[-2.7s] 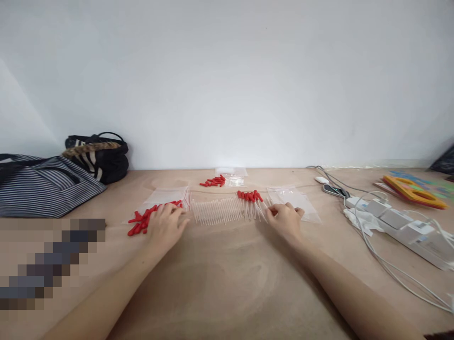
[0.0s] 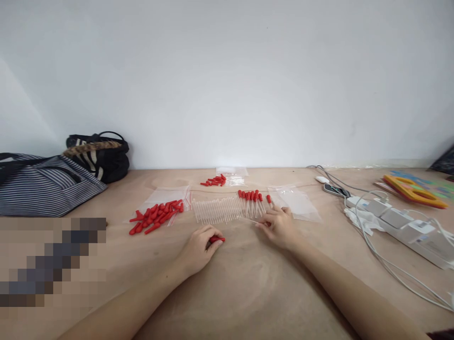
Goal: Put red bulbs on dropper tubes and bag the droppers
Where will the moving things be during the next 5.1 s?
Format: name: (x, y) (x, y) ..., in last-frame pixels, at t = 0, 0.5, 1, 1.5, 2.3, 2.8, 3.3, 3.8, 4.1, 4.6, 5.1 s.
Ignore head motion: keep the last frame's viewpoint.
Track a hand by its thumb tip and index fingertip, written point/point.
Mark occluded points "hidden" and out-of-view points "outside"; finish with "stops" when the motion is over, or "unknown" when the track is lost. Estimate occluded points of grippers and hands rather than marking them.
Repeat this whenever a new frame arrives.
red rubber bulb: (217, 240) (217, 237) (218, 233) (217, 233) (219, 243) (225, 230) (265, 198) stops
clear glass dropper tube: (260, 224) (243, 233) (240, 233) (236, 237) (240, 241) (243, 232) (269, 209) stops
left hand: (220, 240)/(223, 241) (221, 238)/(224, 241) (223, 234)/(224, 235) (223, 235)/(224, 233) (226, 246)/(230, 242) (220, 240)/(219, 226) (164, 220)/(163, 217) (162, 218)/(160, 220) (165, 217)/(163, 219) (208, 236)/(211, 239) (212, 234)/(214, 235)
right hand: (258, 221)/(263, 227) (246, 235)/(247, 231) (245, 232)/(244, 236) (240, 239)/(235, 241) (243, 242)/(235, 243) (246, 230)/(241, 231) (267, 204)/(268, 207) (280, 208)/(280, 211) (277, 212)/(280, 214) (277, 209)/(274, 211) (277, 210)/(278, 213)

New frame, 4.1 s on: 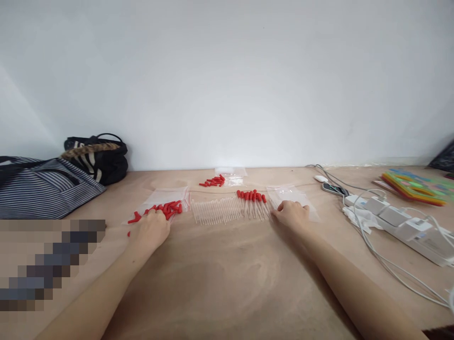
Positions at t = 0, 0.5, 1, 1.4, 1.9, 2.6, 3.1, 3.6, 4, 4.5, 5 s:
red rubber bulb: hidden (209, 237) (209, 233) (211, 236) (213, 233) (214, 237) (216, 244) (216, 243) (244, 203) (264, 198) (265, 198)
clear glass dropper tube: hidden hidden hidden (275, 205) (238, 230) (234, 239) (236, 243) (236, 241) (256, 212) (269, 209) (271, 211)
red rubber bulb: hidden (148, 240) (148, 240) (148, 240) (148, 240) (148, 240) (148, 240) (148, 240) (148, 240) (150, 233) (189, 231)
left hand: (164, 218)/(162, 220) (207, 237)/(209, 239) (210, 235)/(213, 236) (213, 238)/(218, 237) (217, 234)/(219, 233) (220, 239)/(220, 238) (224, 246)/(224, 245) (225, 244)/(224, 243) (190, 232)/(189, 228) (150, 241)/(153, 241) (197, 235)/(201, 235)
right hand: (276, 211)/(279, 213) (276, 209)/(273, 210) (276, 210)/(277, 213) (276, 206)/(278, 212) (243, 231)/(235, 232) (236, 241)/(229, 240) (238, 243)/(232, 244) (234, 241)/(230, 244) (257, 213)/(257, 220) (269, 204)/(270, 210) (274, 206)/(276, 212)

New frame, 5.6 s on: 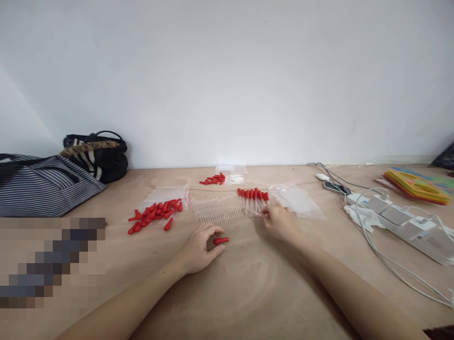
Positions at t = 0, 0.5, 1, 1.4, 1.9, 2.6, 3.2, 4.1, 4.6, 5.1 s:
clear glass dropper tube: (261, 213) (245, 231) (237, 234) (235, 238) (235, 239) (236, 238) (233, 236) (235, 240) stops
left hand: (221, 245)/(224, 238) (221, 236)/(222, 235) (221, 234)/(223, 234) (223, 238)/(225, 237) (224, 241)/(228, 238) (224, 243)/(228, 236) (224, 238)/(225, 233) (224, 243)/(225, 235) stops
right hand: (263, 214)/(263, 218) (246, 232)/(249, 231) (241, 233)/(240, 237) (238, 239)/(236, 243) (240, 238)/(237, 242) (242, 238)/(236, 241) (238, 237)/(236, 240) (237, 239)/(233, 241) (240, 239)/(238, 242) (236, 241)/(233, 243)

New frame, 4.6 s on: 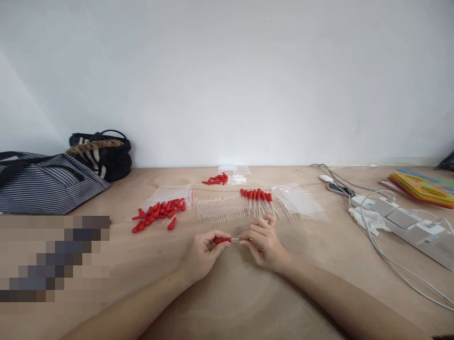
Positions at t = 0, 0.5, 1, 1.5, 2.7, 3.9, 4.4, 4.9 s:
red rubber bulb: (222, 240) (222, 242) (228, 227) (269, 198) stops
clear glass dropper tube: (242, 240) (242, 242) (248, 228) (275, 208) stops
red rubber bulb: (172, 224) (172, 224) (172, 224) (172, 222) (217, 235) (218, 236) (219, 242) (220, 244)
left hand: (228, 243)/(230, 241) (229, 245)/(230, 241) (224, 241)/(224, 228) (174, 222)/(172, 222) (220, 237)/(222, 239) (224, 238)/(227, 235) (227, 244)/(230, 240) (229, 245)/(231, 244)
right hand: (244, 240)/(241, 242) (240, 242)/(236, 244) (247, 231)/(244, 234) (271, 204)/(271, 205) (285, 204)/(288, 208) (244, 241)/(237, 241) (247, 240)/(239, 242) (240, 242)/(235, 246)

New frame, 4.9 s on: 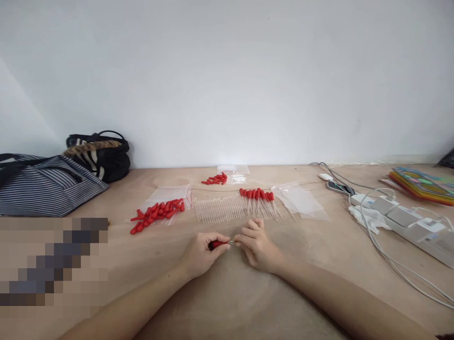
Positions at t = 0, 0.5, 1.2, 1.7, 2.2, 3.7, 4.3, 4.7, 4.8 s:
red rubber bulb: (220, 245) (219, 240) (271, 197) stops
clear glass dropper tube: (240, 242) (239, 240) (276, 207) stops
left hand: (228, 245)/(231, 244) (227, 242)/(228, 240) (207, 228)/(208, 226) (178, 216)/(171, 219) (170, 212)/(167, 214) (225, 232)/(229, 229) stops
right hand: (240, 242)/(235, 246) (238, 240)/(233, 243) (272, 202)/(270, 203) (287, 208)/(290, 213) (287, 210)/(290, 215) (246, 231)/(241, 233) (244, 233)/(239, 236) (241, 237)/(237, 240) (241, 238)/(236, 241)

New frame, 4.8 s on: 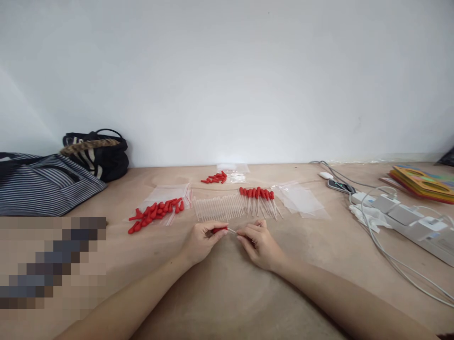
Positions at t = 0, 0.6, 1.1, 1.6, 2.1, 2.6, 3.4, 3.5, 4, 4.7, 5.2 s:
red rubber bulb: (220, 230) (221, 236) (220, 236) (222, 231) (275, 196) stops
clear glass dropper tube: (238, 233) (241, 236) (240, 235) (241, 232) (286, 202) (284, 208) stops
clear glass dropper tube: hidden hidden hidden hidden hidden hidden hidden hidden (241, 206) (247, 227) (244, 227)
left hand: (226, 231)/(229, 227) (229, 239)/(233, 235) (229, 242)/(231, 228) (228, 237)/(228, 224) (191, 216)/(186, 215) (175, 215)/(169, 216) (214, 236)/(214, 238) (215, 237)/(216, 237) (220, 233)/(220, 238) (218, 233)/(220, 233) (221, 232)/(223, 235)
right hand: (241, 237)/(236, 241) (243, 238)/(235, 241) (242, 236)/(233, 239) (243, 230)/(238, 232) (281, 199)/(283, 204) (281, 200)/(282, 203) (247, 201)/(246, 204) (248, 201)/(247, 204) (243, 199)/(245, 201) (258, 224)/(260, 229) (244, 230)/(245, 229)

